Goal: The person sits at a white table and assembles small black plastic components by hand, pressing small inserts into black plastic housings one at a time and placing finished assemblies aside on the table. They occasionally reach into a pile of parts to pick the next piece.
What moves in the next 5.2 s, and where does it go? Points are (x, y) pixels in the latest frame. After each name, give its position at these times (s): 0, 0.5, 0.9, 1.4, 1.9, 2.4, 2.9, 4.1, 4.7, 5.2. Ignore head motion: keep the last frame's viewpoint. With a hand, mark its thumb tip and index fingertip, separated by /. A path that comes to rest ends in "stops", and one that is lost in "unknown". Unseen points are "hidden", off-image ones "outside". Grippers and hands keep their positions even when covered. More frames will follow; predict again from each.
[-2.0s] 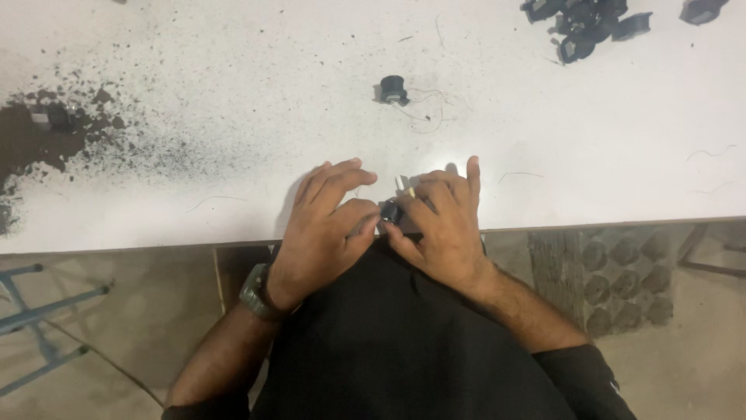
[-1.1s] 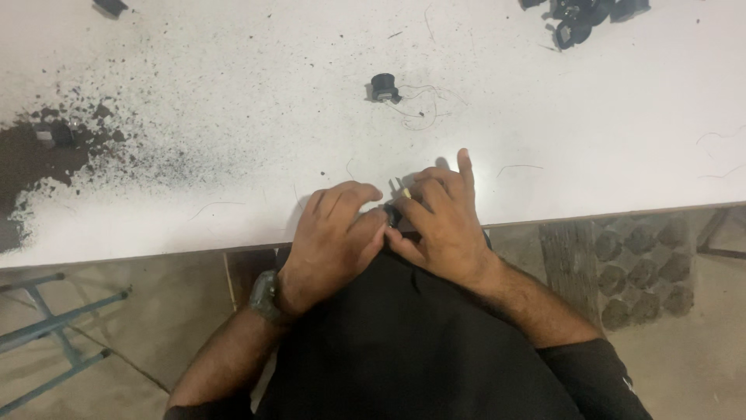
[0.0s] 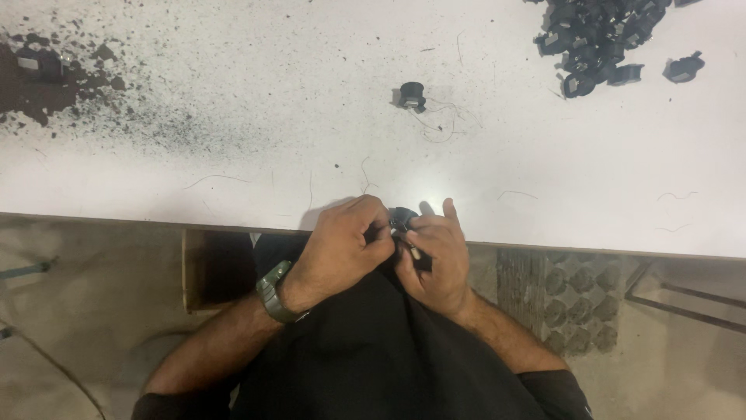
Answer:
small yellow-handled snips: (411, 249) (495, 191) (467, 186) (431, 192) (433, 201) (427, 251) (422, 249) (420, 250) (439, 209) (419, 192)
black plastic bobbin: (400, 219) (468, 171) (570, 70) stops
black plastic bobbin: (411, 96) (411, 96) (411, 142) (403, 209) (409, 216) (407, 219) (404, 215) (405, 212) (402, 206) (401, 215)
left hand: (385, 232)/(378, 230) (397, 183)/(393, 148) (409, 156)/(413, 138) (389, 233)/(385, 173) (400, 232)/(395, 220) (395, 236)/(395, 228) (390, 233)/(391, 231) (391, 226)/(392, 222) (375, 217)/(383, 179) (376, 217)/(396, 185)
right hand: (405, 243)/(410, 235) (480, 193)/(490, 184) (456, 216)/(455, 198) (403, 228)/(416, 200) (408, 235)/(424, 209) (418, 252)/(429, 242) (410, 241)/(416, 237) (411, 236)/(413, 235) (431, 219)/(425, 207) (401, 231)/(410, 203)

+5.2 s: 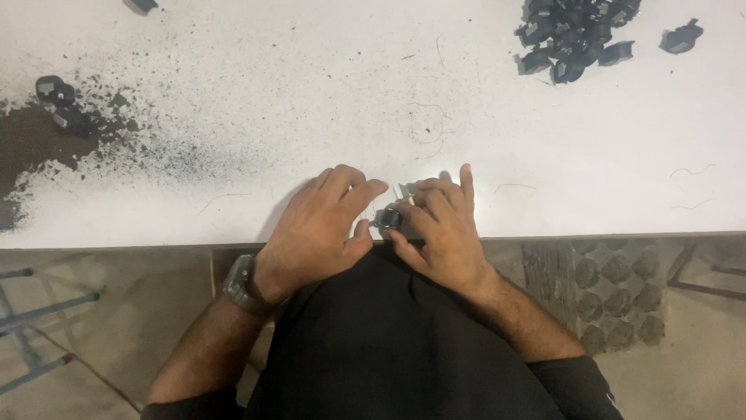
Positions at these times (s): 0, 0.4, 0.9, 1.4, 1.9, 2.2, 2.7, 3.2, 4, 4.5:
small yellow-handled snips: (406, 196) (405, 201) (407, 203) (421, 206) (418, 254) (429, 239) (332, 189) (497, 190) (402, 190) (422, 196)
black plastic bobbin: (388, 219) (393, 222) (393, 222) (395, 219) (401, 227) (408, 211) hidden hidden hidden hidden
black plastic bobbin: (71, 120) (71, 120) (71, 120) (71, 120) (71, 120) (71, 120) hidden hidden (390, 202) (406, 212)
black plastic bobbin: (54, 91) (54, 91) (54, 91) (54, 91) (54, 91) (54, 91) (116, 102) (379, 130) (415, 104) (415, 104)
left hand: (361, 223)/(376, 191) (375, 233)/(377, 223) (380, 237)/(385, 228) (379, 229)/(374, 226) (389, 238)/(385, 235) (395, 233)/(392, 228) (152, 91)/(115, 62) (377, 174)/(389, 124) (378, 212)/(381, 182) (382, 232)/(389, 212)
right hand: (393, 235)/(398, 207) (391, 240)/(397, 213) (391, 240)/(400, 212) (403, 239)/(407, 217) (409, 249)/(411, 240) (414, 220)/(417, 215) (333, 196)/(330, 156) (489, 195)/(492, 186) (387, 228)/(391, 198) (396, 227)/(415, 210)

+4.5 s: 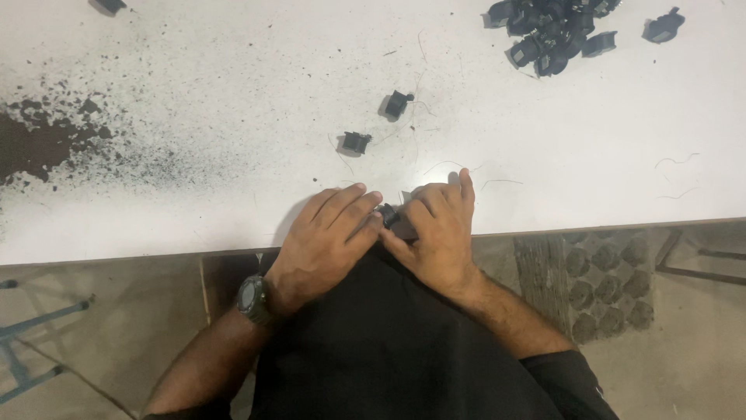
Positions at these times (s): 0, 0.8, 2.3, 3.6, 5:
small yellow-handled snips: (408, 197) (402, 247) (395, 232) (395, 201) (412, 188)
black plastic bobbin: (390, 216) (375, 215) (366, 215) (374, 220) (471, 111)
black plastic bobbin: (354, 142) (354, 142) (354, 142) (354, 142) (361, 164)
left hand: (369, 236)/(375, 216) (370, 230)/(367, 225) (361, 227)/(359, 216) (358, 225)/(353, 220) (373, 177)/(354, 162)
right hand: (383, 230)/(401, 212) (390, 240)/(395, 233) (395, 233)/(391, 232) (380, 237)/(385, 211) (418, 218)/(406, 202)

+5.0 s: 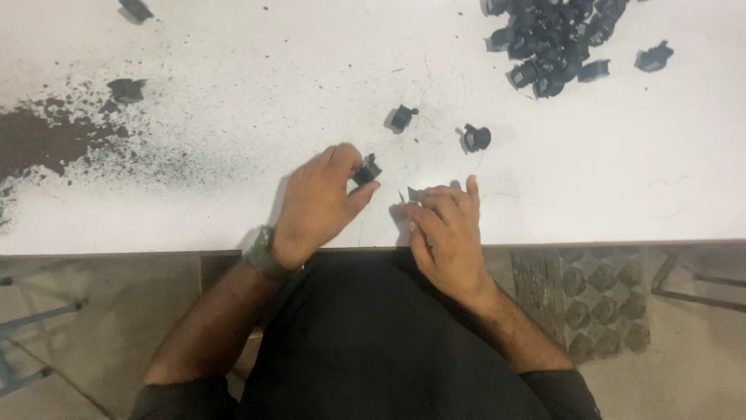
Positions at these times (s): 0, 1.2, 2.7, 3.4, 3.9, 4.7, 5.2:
small yellow-handled snips: (414, 197) (420, 219) (401, 262) (417, 211) (405, 202) (408, 212) (402, 261)
black plastic bobbin: (366, 171) (385, 218) (383, 223) (384, 217) (383, 220) (384, 224) (389, 228)
left hand: (376, 185)/(359, 170) (376, 237)/(372, 220) (369, 236)/(370, 228) (362, 215)/(358, 203) (362, 229)/(360, 225) (368, 230)/(359, 227) (376, 235)/(368, 234)
right hand: (418, 226)/(407, 210) (409, 236)/(409, 226) (390, 250)/(390, 249) (417, 229)/(410, 222) (387, 239)/(395, 213) (398, 240)/(398, 223) (395, 254)/(398, 248)

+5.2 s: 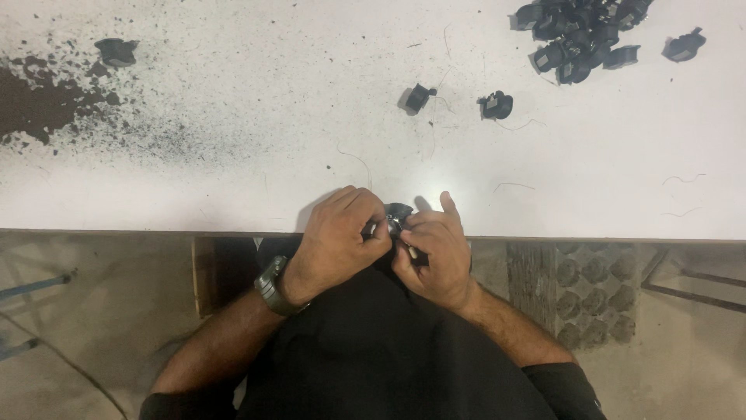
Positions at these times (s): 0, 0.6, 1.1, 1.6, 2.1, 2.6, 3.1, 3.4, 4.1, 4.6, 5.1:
small yellow-handled snips: (409, 249) (494, 180) (448, 175) (425, 188) (432, 206) (414, 230) (412, 237) stops
black plastic bobbin: (399, 215) (478, 150) (581, 93) stops
black plastic bobbin: (417, 98) (417, 98) (389, 185) (405, 204) stops
left hand: (383, 221)/(376, 220) (392, 161)/(377, 135) (381, 196)/(392, 168) (386, 227)/(386, 216) (393, 217)/(390, 207) (384, 216)/(386, 208) (390, 215)/(387, 206) (381, 215)/(382, 207) (389, 216)/(388, 212) (378, 225)/(376, 210) (384, 216)/(385, 205)
right hand: (402, 242)/(407, 236) (489, 184)/(499, 173) (433, 213)/(439, 190) (402, 221)/(418, 202) (420, 224)/(425, 214) (406, 228)/(411, 219) (403, 233)/(408, 224) stops

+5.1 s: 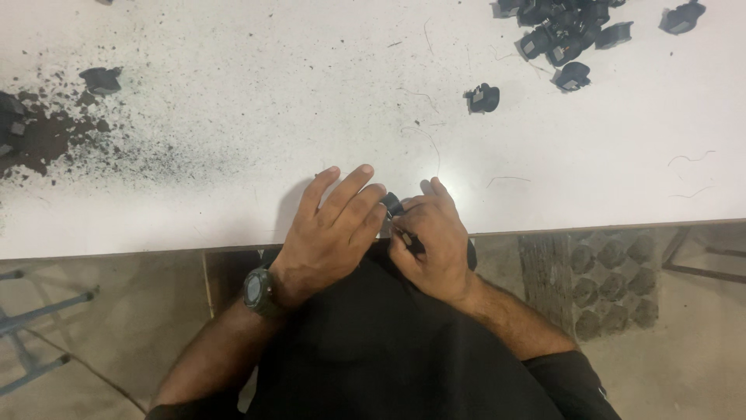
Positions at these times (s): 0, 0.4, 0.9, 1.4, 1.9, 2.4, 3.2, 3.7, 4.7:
small yellow-handled snips: (406, 237) (404, 238) (403, 238) (404, 238) (408, 242) (416, 215) (408, 188) (405, 189) (415, 204)
left hand: (378, 219)/(378, 208) (378, 232)/(373, 210) (378, 225)/(379, 219) (370, 219)/(370, 214) (373, 221)/(373, 218) (371, 218)/(368, 212) stops
right hand: (396, 233)/(398, 226) (394, 232)/(396, 225) (393, 232)/(395, 225) (394, 232)/(398, 223) (400, 229)/(398, 228) (412, 218)/(411, 213) (388, 227)/(398, 200) (385, 228)/(397, 204) (404, 228)/(405, 211)

